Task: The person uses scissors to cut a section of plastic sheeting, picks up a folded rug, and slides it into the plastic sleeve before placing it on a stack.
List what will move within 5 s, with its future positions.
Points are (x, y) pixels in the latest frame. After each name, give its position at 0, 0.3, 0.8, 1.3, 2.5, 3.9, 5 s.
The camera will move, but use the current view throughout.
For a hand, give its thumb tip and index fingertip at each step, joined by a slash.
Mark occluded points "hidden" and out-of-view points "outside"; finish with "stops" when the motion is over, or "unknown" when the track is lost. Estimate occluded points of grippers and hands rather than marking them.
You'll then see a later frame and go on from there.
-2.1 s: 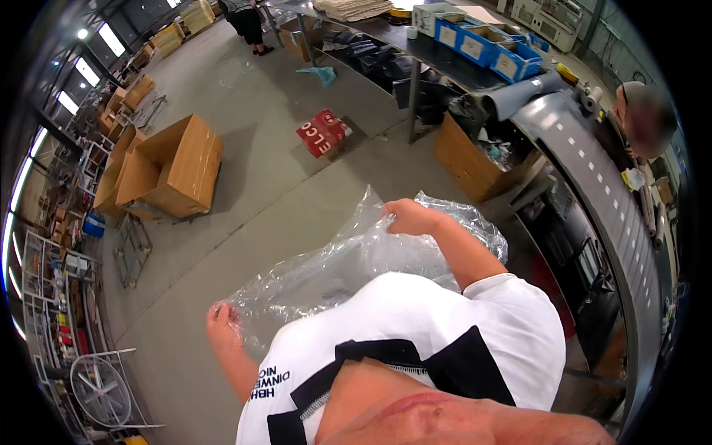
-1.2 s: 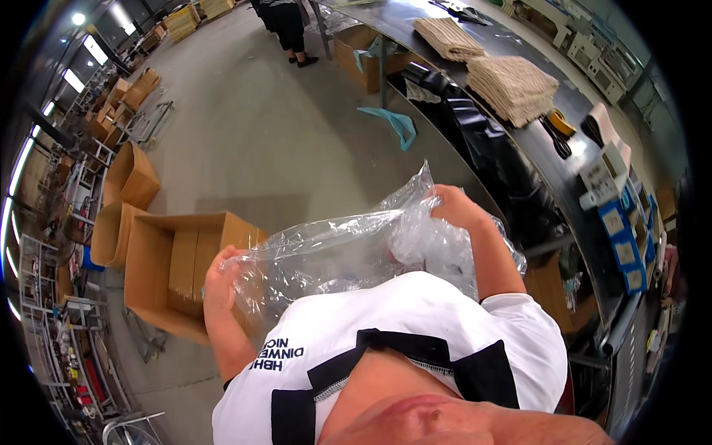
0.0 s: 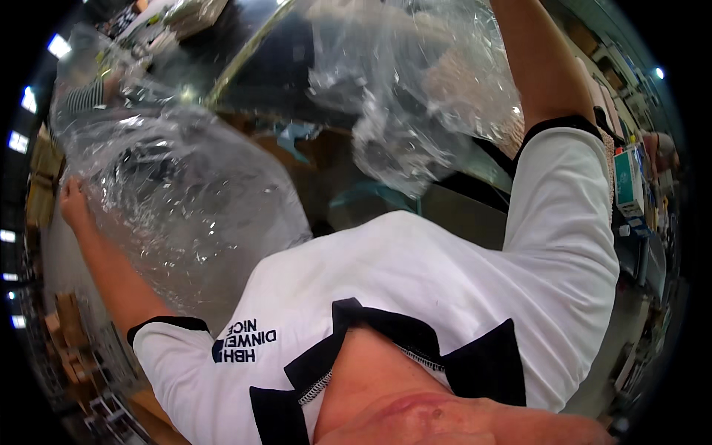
clear plastic bag: (184, 206) (187, 154) (187, 63) (220, 46) (216, 42) (276, 69) (229, 13)
crumpled bunch of clear plastic bags: (406, 89) (363, 6) (372, 2) (385, 28) (362, 27) stops
folded beige shaggy rugs: (473, 100) (473, 100) (473, 100) (495, 102) (454, 72) stops
left hand: (79, 165)/(80, 165) (94, 76)/(92, 79) (342, 47)/(343, 47) (376, 73)/(376, 75) (323, 5)/outside (193, 96)/(184, 100) (317, 32)/(327, 31)
right hand: outside outside (402, 73)/(399, 78) (457, 95)/(462, 81) (341, 74)/(340, 79) (398, 63)/(404, 68) (348, 107)/(356, 107)

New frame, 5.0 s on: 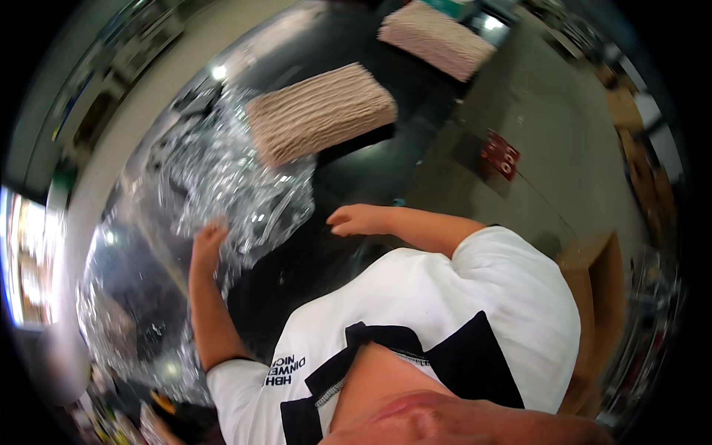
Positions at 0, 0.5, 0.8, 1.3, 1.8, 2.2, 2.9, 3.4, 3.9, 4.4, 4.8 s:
clear plastic bag: (150, 317) (180, 268) (204, 265) (251, 304) (299, 291) (289, 312) (202, 319) (230, 338) (240, 300) (209, 304) (210, 325)
black scissors: hidden hidden (451, 28) (451, 28) (453, 41) (447, 49) (418, 87) (286, 180) (266, 174) (285, 238) (292, 241)
left hand: (223, 230)/(222, 219) (266, 230)/(262, 235) (284, 234)/(279, 237) (309, 233)/(302, 240) (341, 214)/(331, 219) (322, 261)/(318, 263) (168, 185)/(168, 185) (274, 243)/(265, 224) (213, 371)/(209, 373) (120, 313)/(109, 314) (209, 369)/(195, 374)
right hand: (336, 234)/(330, 226) (488, 149)/(488, 147) (502, 100)/(501, 100) (475, 41)/(470, 38) (455, 41)/(448, 38) (484, 53)/(482, 49) (396, 95)/(388, 91) (288, 205)/(289, 199) (290, 202)/(284, 193) (293, 265)/(295, 258) (299, 262)/(299, 254)

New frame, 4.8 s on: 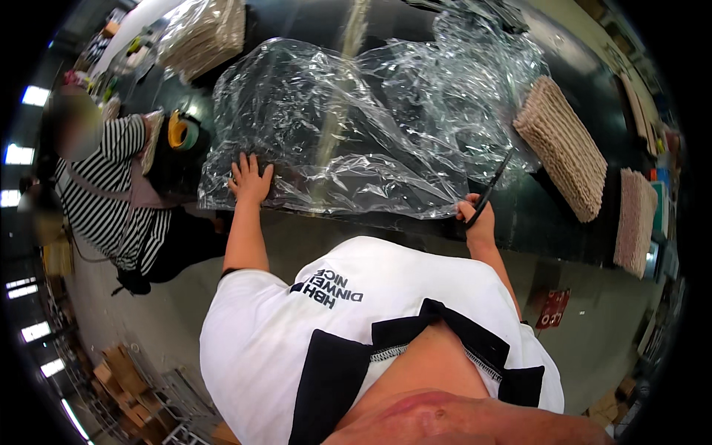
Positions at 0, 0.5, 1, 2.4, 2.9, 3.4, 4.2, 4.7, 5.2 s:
clear plastic bag: (328, 139) (315, 156) (339, 167) (338, 182) (345, 175) (345, 174) (342, 173) (344, 170) (348, 166)
black scissors: (487, 192) (486, 213) (484, 223) (452, 292) (447, 291) (443, 291) (444, 281) (443, 279) (446, 271)
left hand: (269, 163)/(249, 151) (290, 194)/(277, 177) (423, 225)/(439, 229) (442, 254)/(438, 247) (439, 255)/(437, 248) (437, 254)/(435, 248) (440, 255)/(441, 252) (439, 258)/(440, 253) (440, 261)/(443, 260)
right hand: (463, 203)/(467, 199) (465, 217)/(469, 212) (456, 228)/(458, 222) (437, 300)/(451, 283) (427, 297)/(447, 282) (425, 294)/(439, 288) (425, 288)/(443, 278) (424, 285)/(441, 275) (429, 279)/(448, 268)

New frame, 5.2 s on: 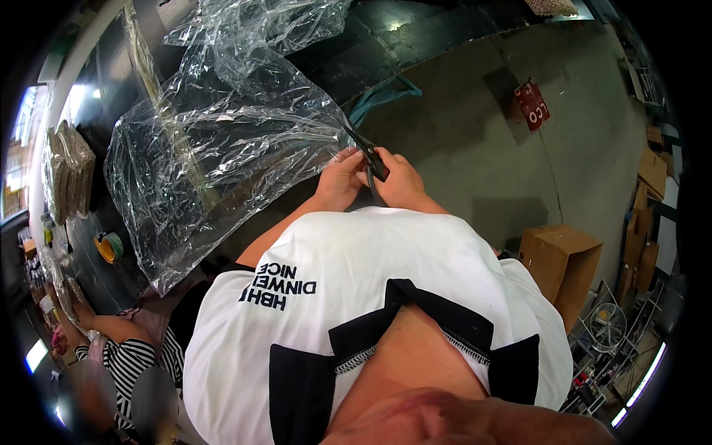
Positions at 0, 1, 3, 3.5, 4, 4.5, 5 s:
clear plastic bag: (211, 156) (209, 158) (215, 157) (210, 149) (201, 150) (200, 149) (218, 135)
black scissors: (368, 156) (364, 150) (348, 115) (338, 107) (330, 104) (315, 103) (325, 103)
thin clear plastic strip: hidden hidden hidden hidden (414, 141) (403, 124) (391, 108)
left hand: (361, 152)/(363, 150) (363, 162)/(361, 153) (384, 132)/(388, 122) (383, 129)/(388, 119) (382, 130)/(393, 116) (384, 152)/(400, 143) (254, 23)/outside
right hand: (363, 176)/(375, 152) (360, 165)/(373, 140) (371, 151)/(374, 136) (355, 143)/(358, 127) (335, 134)/(342, 108) (308, 127)/(328, 92) (317, 121)/(333, 93)

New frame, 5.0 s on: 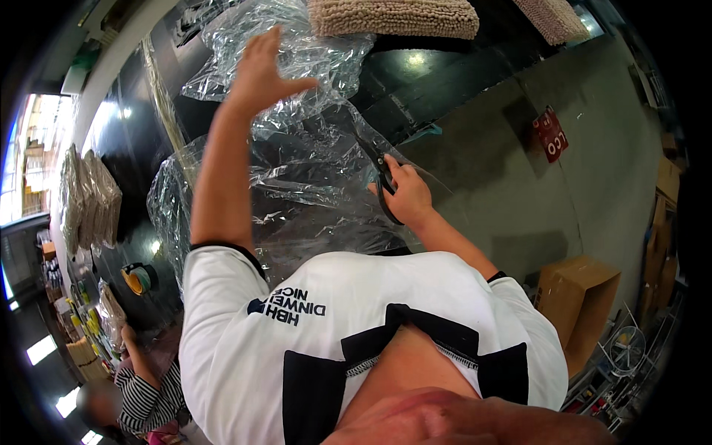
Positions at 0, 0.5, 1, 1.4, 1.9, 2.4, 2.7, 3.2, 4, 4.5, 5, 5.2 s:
clear plastic bag: (273, 195) (286, 176) (279, 170) (267, 168) (262, 164) (254, 166) (250, 165) stops
black scissors: (380, 170) (386, 163) (392, 157) (390, 150) (377, 128) (364, 113) (363, 109) (354, 96) (348, 86) (354, 87) (345, 80) (348, 83)
left hand: (314, 82)/(286, 32) (305, 74)/(304, 70) (325, 69)/(323, 67) (320, 63)/(318, 60) (315, 61)/(313, 57) (313, 59)/(310, 55) (308, 58)/(305, 50) (307, 60)/(298, 42) stops
right hand: (373, 189)/(388, 160) (378, 179)/(389, 148) (383, 168)/(395, 135) (380, 164)/(392, 134) (370, 146)/(381, 113) (359, 133)/(370, 96) (359, 132)/(369, 99) (348, 117)/(358, 86) (340, 103)/(350, 76) (344, 103)/(356, 74) (332, 93)/(344, 75) (334, 94)/(344, 80)

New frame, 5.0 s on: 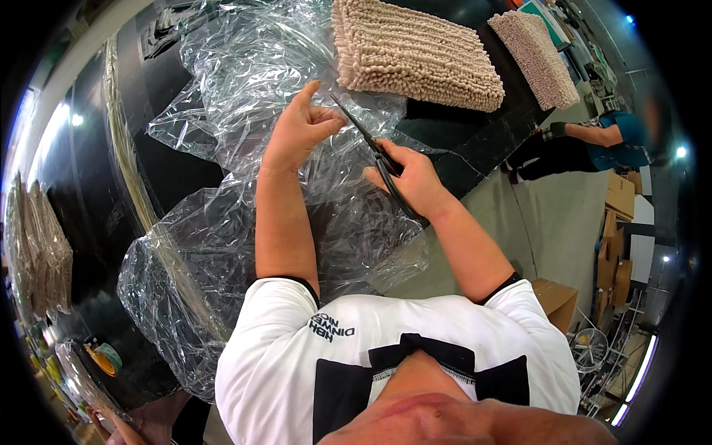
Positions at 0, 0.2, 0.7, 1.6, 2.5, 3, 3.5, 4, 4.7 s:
clear plastic bag: (245, 245) (244, 244) (244, 245) (222, 263) (170, 189) outside outside (425, 24) (425, 24)
black scissors: (380, 158) (383, 163) (381, 150) (399, 135) (452, 185) (488, 134) (528, 122) (523, 113) (351, 239)
left hand: (340, 123)/(315, 88) (340, 124)/(314, 88) (344, 132)/(321, 91) (163, 195)/(169, 182) (134, 58)/(126, 61) outside (532, 47)/(528, 52) (480, 15)/(483, 1) (240, 167)/(215, 152)
right hand: (368, 175)/(376, 148) (369, 177)/(375, 155) (368, 164)/(373, 143) (404, 151)/(409, 131) (440, 184)/(455, 164) (476, 141)/(489, 123) (517, 127)/(528, 116) (512, 124)/(522, 106) (379, 242)/(356, 225)

